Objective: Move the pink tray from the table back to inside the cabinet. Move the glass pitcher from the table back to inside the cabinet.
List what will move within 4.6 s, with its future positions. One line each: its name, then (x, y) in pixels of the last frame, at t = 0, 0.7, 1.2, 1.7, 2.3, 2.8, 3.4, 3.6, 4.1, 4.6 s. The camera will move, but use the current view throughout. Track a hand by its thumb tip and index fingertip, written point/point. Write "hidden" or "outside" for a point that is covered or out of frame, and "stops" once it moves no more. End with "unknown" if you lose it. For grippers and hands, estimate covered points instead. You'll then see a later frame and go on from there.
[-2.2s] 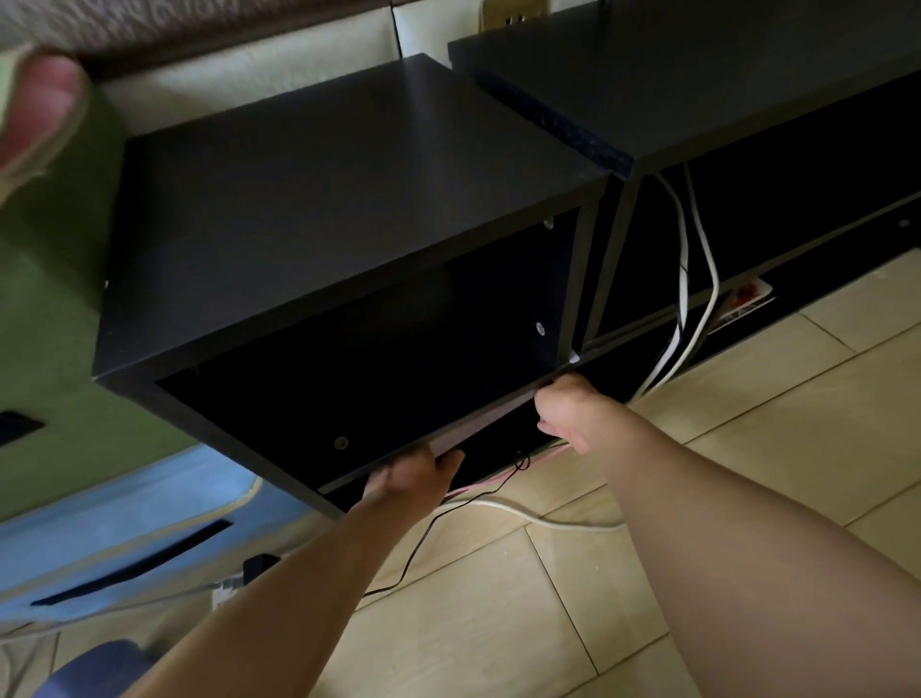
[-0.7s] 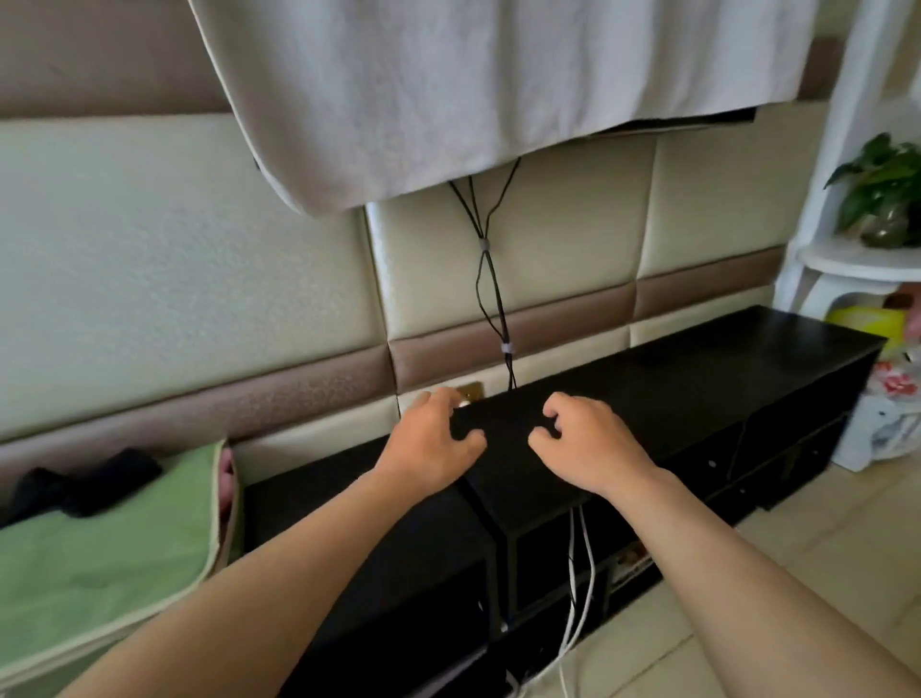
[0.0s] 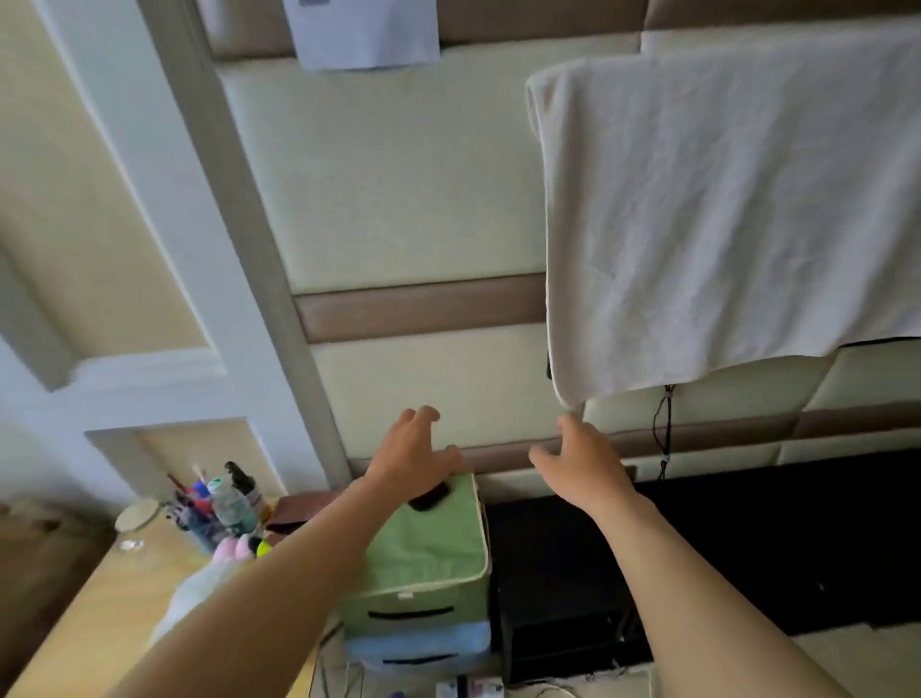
left hand: (456, 443)/(434, 412) (242, 500)/(217, 466) (81, 636)/(46, 611) outside outside outside (13, 543)/(11, 528) (60, 529)/(59, 513) (128, 525)/(131, 500) (110, 520)/(116, 510)
right hand: (537, 446)/(557, 433) (449, 468)/(472, 430) (432, 549)/(453, 503) (252, 586)/(296, 538) (92, 616)/(136, 586) (96, 589)/(127, 569) (58, 590)/(92, 580) (68, 574)/(103, 563) (118, 559)/(148, 547) (112, 562)/(101, 569)

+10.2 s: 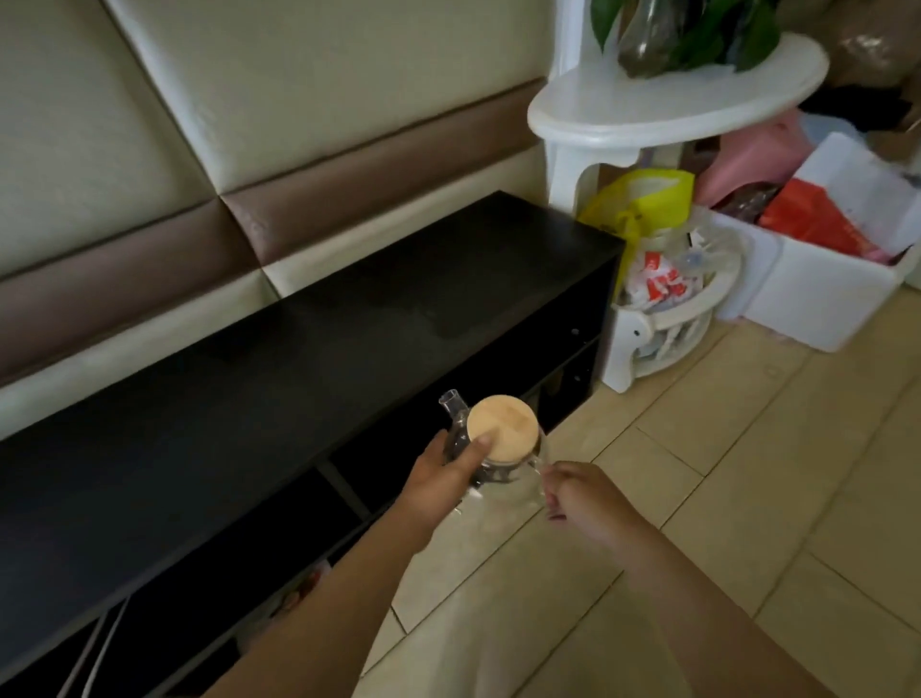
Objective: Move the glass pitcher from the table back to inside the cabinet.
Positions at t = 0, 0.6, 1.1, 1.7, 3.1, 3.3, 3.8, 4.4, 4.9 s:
glass pitcher with wooden lid: (499, 448) (422, 432) (414, 411) (429, 399) (429, 399) (429, 399) hidden hidden hidden
left hand: (499, 432)/(472, 428) (422, 419)/(403, 410) (407, 454)/(394, 411) (422, 459)/(401, 418) (502, 457)/(475, 412) (484, 383)/(455, 336) outside unknown
right hand: (541, 469)/(538, 495) (444, 422)/(444, 444) (442, 463)/(449, 410) (458, 450)/(463, 407) (530, 434)/(546, 383) (529, 384)/(547, 332) unknown

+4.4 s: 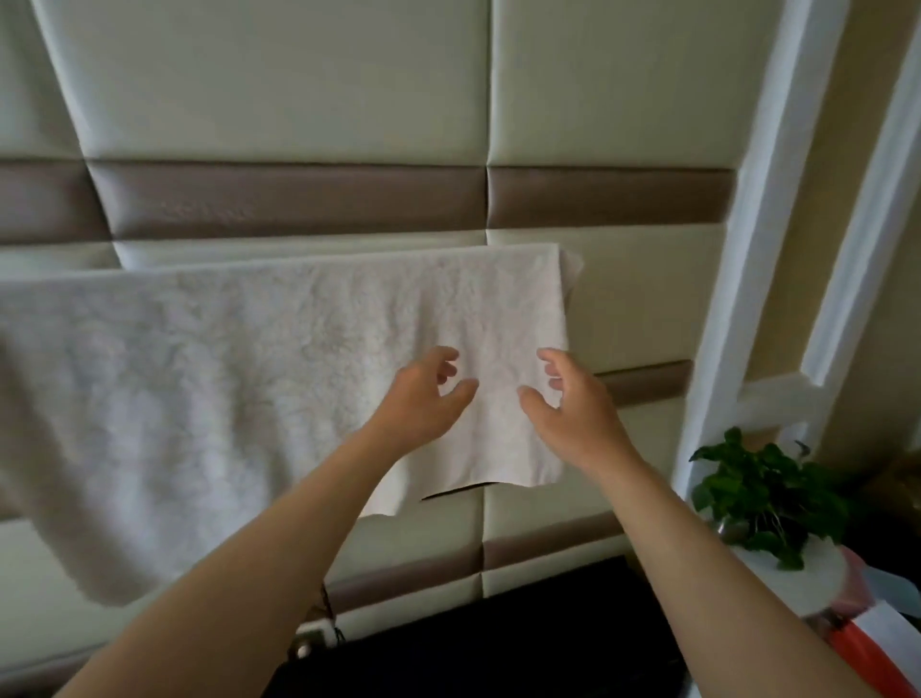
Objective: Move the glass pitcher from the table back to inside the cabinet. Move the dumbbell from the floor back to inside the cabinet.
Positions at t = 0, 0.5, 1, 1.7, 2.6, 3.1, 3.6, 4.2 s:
left hand: (473, 377)/(455, 352) (363, 443)/(347, 409) (63, 578)/(53, 526) outside outside outside outside outside
right hand: (522, 386)/(538, 350) (390, 456)/(414, 399) (120, 571)/(171, 483) outside outside outside outside outside

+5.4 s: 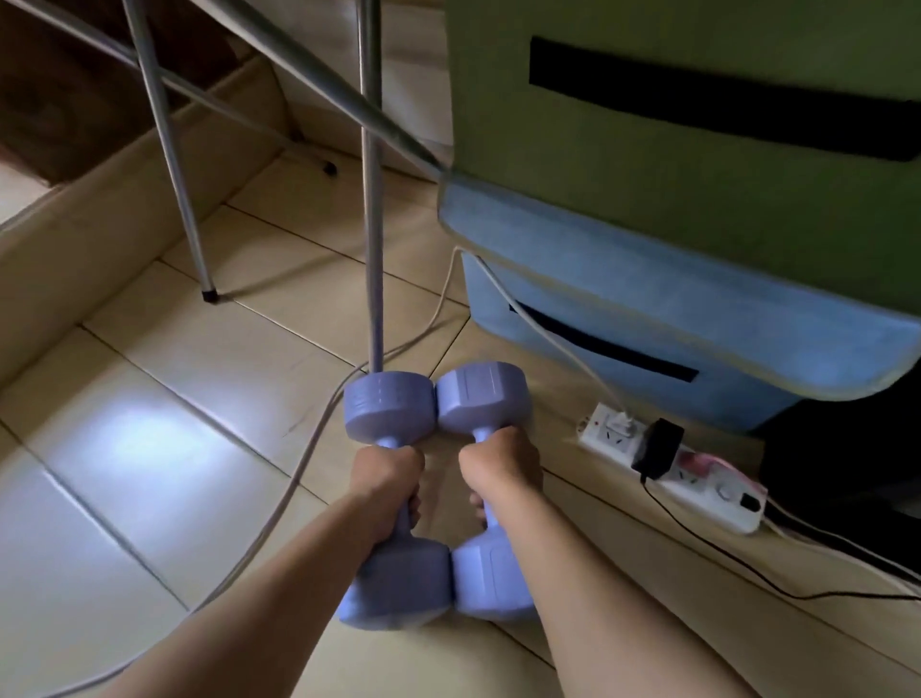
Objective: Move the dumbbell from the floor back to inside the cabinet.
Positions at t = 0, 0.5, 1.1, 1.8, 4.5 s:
purple dumbbell: (393, 501) (397, 506) (479, 671) outside outside
purple dumbbell: (491, 492) (498, 496) (719, 690) hidden outside
left hand: (412, 474)/(412, 474) (411, 477)/(413, 479) (506, 608)/(504, 607) outside outside
right hand: (481, 457)/(475, 459) (488, 467)/(485, 461) (672, 636)/(657, 609) outside outside

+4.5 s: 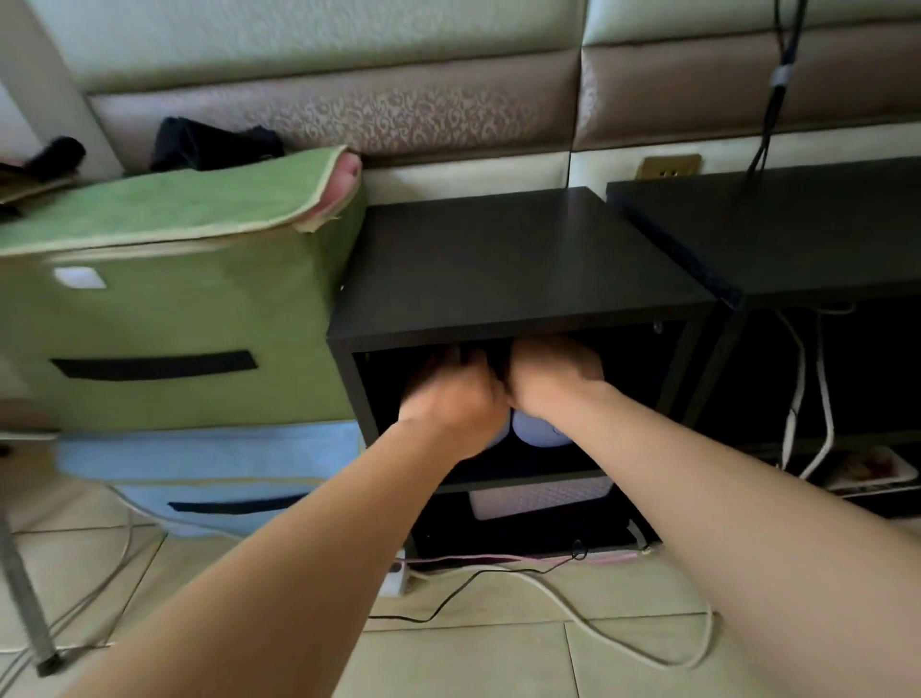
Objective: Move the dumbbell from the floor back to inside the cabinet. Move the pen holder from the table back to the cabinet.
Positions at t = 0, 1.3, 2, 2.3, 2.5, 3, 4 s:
purple dumbbell: (486, 420) (386, 393) hidden hidden hidden hidden hidden
purple dumbbell: (543, 417) (471, 403) hidden hidden hidden hidden hidden
left hand: (493, 377)/(476, 362) (116, 387)/(155, 357) outside outside outside outside unknown
right hand: (507, 373)/(514, 362) (158, 363)/(174, 357) outside outside outside outside unknown

